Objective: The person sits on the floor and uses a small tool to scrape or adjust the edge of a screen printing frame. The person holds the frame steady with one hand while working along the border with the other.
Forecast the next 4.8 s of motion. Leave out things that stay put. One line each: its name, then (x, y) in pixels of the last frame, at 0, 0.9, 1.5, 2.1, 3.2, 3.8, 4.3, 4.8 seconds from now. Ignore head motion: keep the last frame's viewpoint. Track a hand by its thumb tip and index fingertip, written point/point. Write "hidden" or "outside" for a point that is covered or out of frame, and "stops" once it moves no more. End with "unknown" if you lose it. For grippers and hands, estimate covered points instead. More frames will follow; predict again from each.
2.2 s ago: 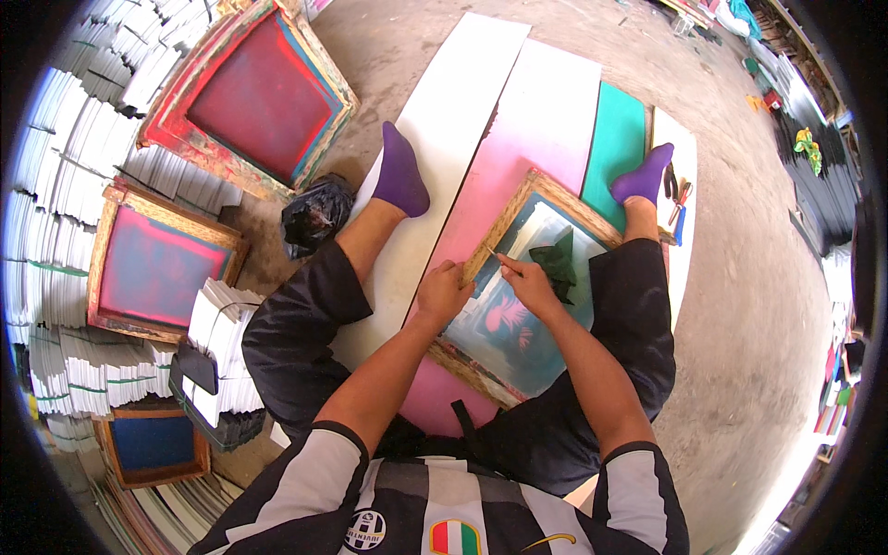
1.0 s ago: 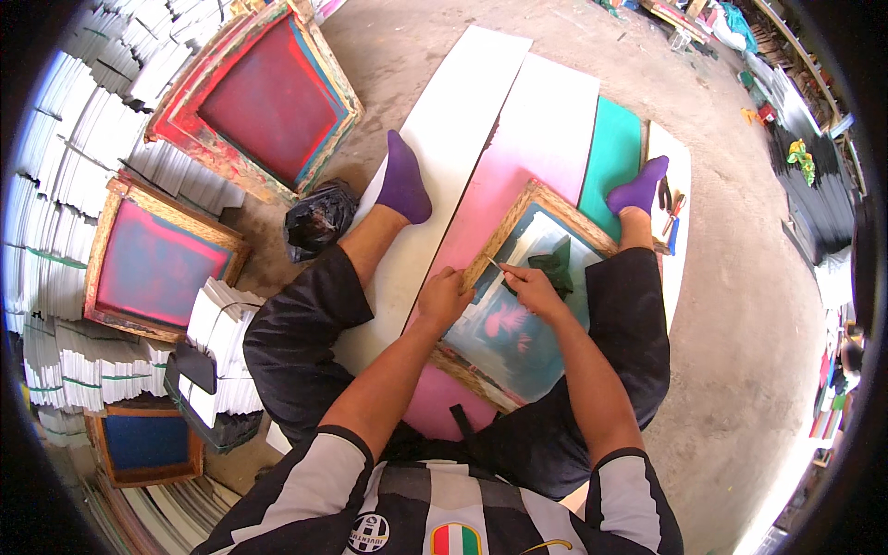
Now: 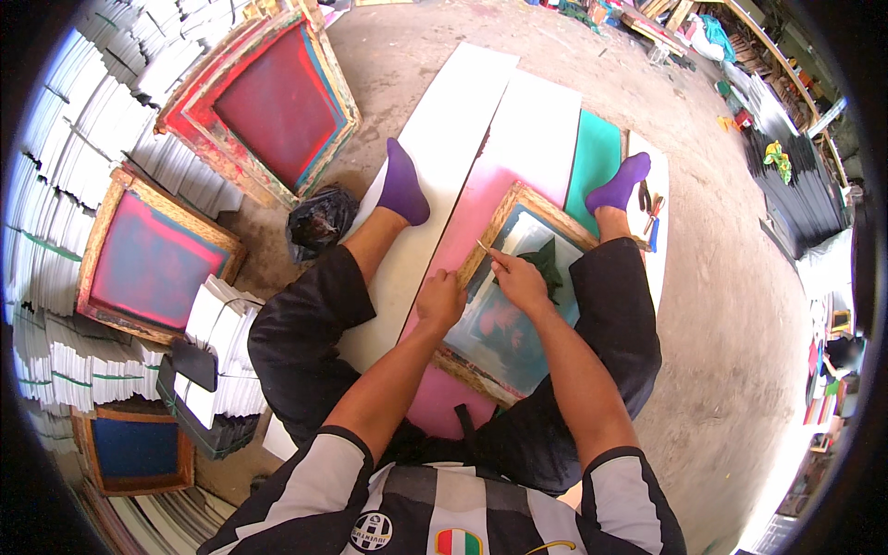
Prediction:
small screwdriver with dark green handle: (491, 254) (479, 282) stops
right hand: (494, 265)/(491, 249) (485, 293)/(479, 279) (487, 294)/(480, 279) (477, 288)/(471, 276) (488, 302)/(481, 285) (482, 296)/(475, 283) stops

